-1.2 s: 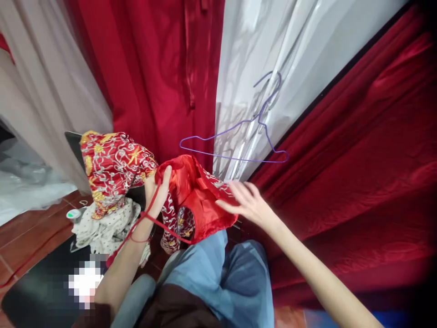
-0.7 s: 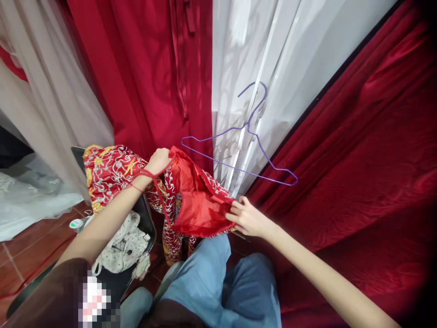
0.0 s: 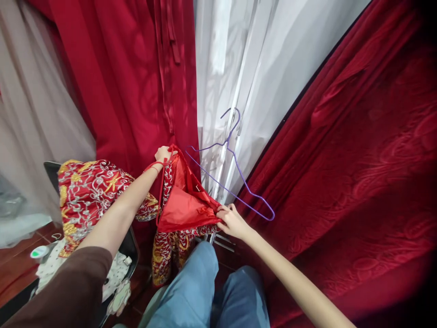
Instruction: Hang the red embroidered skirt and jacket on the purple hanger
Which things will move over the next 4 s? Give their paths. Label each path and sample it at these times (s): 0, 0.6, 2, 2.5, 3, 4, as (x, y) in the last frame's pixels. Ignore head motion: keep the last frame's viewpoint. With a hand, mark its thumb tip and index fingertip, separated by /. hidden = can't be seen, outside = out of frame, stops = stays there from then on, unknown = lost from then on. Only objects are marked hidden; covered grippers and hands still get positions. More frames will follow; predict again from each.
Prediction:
red embroidered skirt: (184, 210) (186, 208) (200, 206) (203, 216) (202, 216) (215, 256)
purple wire hanger: (227, 164) (227, 164) (242, 152) (229, 165) (229, 163) (226, 160)
left hand: (177, 153)/(172, 153) (185, 155)/(183, 153) (196, 154)/(193, 148) (179, 168)/(179, 166) (178, 170)/(172, 172) (249, 191)/(244, 190)
right hand: (217, 222)/(220, 225) (216, 214)/(219, 220) (245, 205)/(239, 204) (258, 218)/(252, 218) (258, 214)/(252, 213) (282, 225)/(276, 226)

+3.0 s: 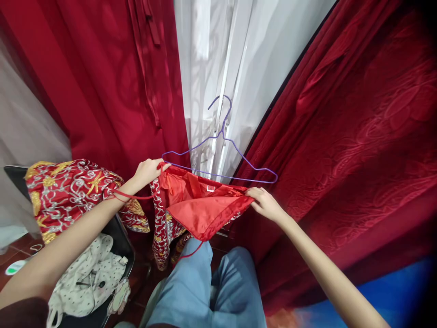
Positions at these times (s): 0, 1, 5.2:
red embroidered skirt: (197, 208) (213, 243) (207, 204)
left hand: (168, 164)/(162, 167) (240, 179)/(236, 179) (162, 148)/(165, 158)
right hand: (250, 200)/(244, 199) (272, 207)/(266, 209) (268, 186)/(268, 192)

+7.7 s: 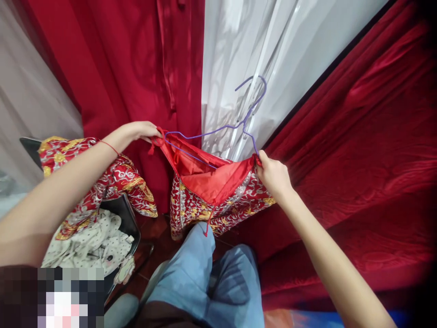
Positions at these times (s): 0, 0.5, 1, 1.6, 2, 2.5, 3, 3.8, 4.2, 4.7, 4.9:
red embroidered skirt: (215, 190) (220, 193) (219, 196) (221, 190) (214, 181) (217, 184) (211, 182) (212, 178) (212, 182) (212, 181) (208, 181)
left hand: (168, 132)/(167, 136) (168, 132)/(169, 130) (200, 146)/(198, 148) (185, 135)/(183, 141) (185, 136)/(189, 137) (184, 124)/(187, 123) (191, 138)/(194, 136) (195, 137)/(196, 135) (197, 137)/(201, 133) (195, 133)/(203, 135) (198, 146)/(202, 146)
right hand: (259, 162)/(255, 158) (263, 166)/(260, 159) (262, 169)/(257, 165) (270, 160)/(265, 168) (273, 165)/(267, 164) (283, 161)/(280, 173) (257, 175)/(241, 166) (203, 128)/(202, 130) (191, 135)/(196, 131) (204, 98)/(207, 100) (200, 115)/(202, 115)

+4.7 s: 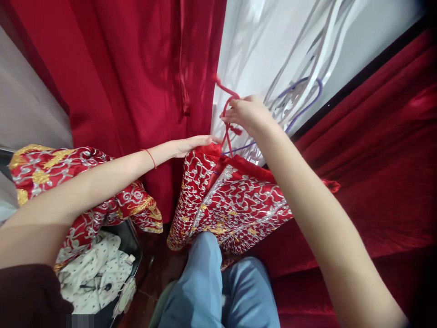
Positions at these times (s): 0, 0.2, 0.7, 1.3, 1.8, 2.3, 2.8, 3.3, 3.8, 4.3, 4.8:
red embroidered skirt: (232, 200) (229, 202) (240, 199) (239, 196) (237, 197) (239, 196) (240, 194) (240, 193) (241, 193) (242, 192) (243, 196)
left hand: (215, 145)/(220, 144) (217, 159)/(219, 158) (216, 160)/(222, 158) (217, 162)/(223, 159) (218, 162)/(222, 160) (217, 162)/(223, 159) (218, 162)/(224, 159) (220, 162)/(225, 159) (220, 161)/(223, 160) (221, 161)/(223, 160) (215, 164)/(212, 143)
right hand: (222, 100)/(225, 103) (217, 121)/(221, 121) (202, 202)/(202, 204) (202, 201)/(201, 205) (204, 202)/(204, 206) (205, 200)/(204, 203) (207, 199)/(207, 202) (208, 198)/(208, 202) (210, 195)/(208, 199) stops

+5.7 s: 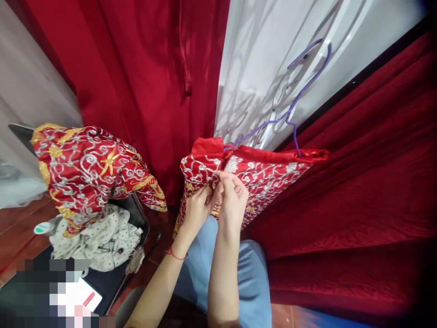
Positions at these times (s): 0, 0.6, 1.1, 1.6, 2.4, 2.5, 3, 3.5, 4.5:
red embroidered skirt: (242, 180) (234, 187) (246, 191) (249, 190) (246, 194) (246, 194) (243, 185) stops
left hand: (212, 194)/(213, 196) (197, 183)/(194, 185) (203, 130)/(204, 135) (215, 125)/(206, 141) (237, 138)/(235, 135) (232, 141)/(232, 137) (215, 208)/(220, 207) (207, 209)/(209, 214) (200, 206)/(205, 209)
right hand: (221, 174)/(218, 175) (273, 165)/(271, 156) (326, 171)/(320, 171) (327, 165)/(321, 159) (331, 175)/(328, 175) (328, 174)/(328, 169) (245, 206)/(239, 203) (227, 212)/(224, 208) (230, 216)/(228, 215)

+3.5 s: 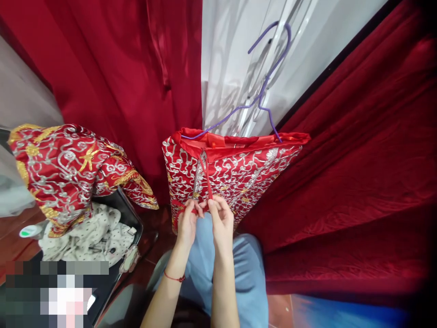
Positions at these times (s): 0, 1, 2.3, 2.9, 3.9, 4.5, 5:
left hand: (193, 200)/(196, 206) (184, 197)/(191, 201) (192, 203)/(191, 210) (192, 205)/(192, 209) (172, 159)/(170, 158) (202, 165)/(203, 164) (186, 149)/(189, 147)
right hand: (210, 201)/(209, 199) (216, 206)/(215, 205) (205, 201)/(199, 196) (199, 205)/(197, 212) (233, 168)/(233, 158) (202, 162)/(198, 160) (230, 145)/(225, 146)

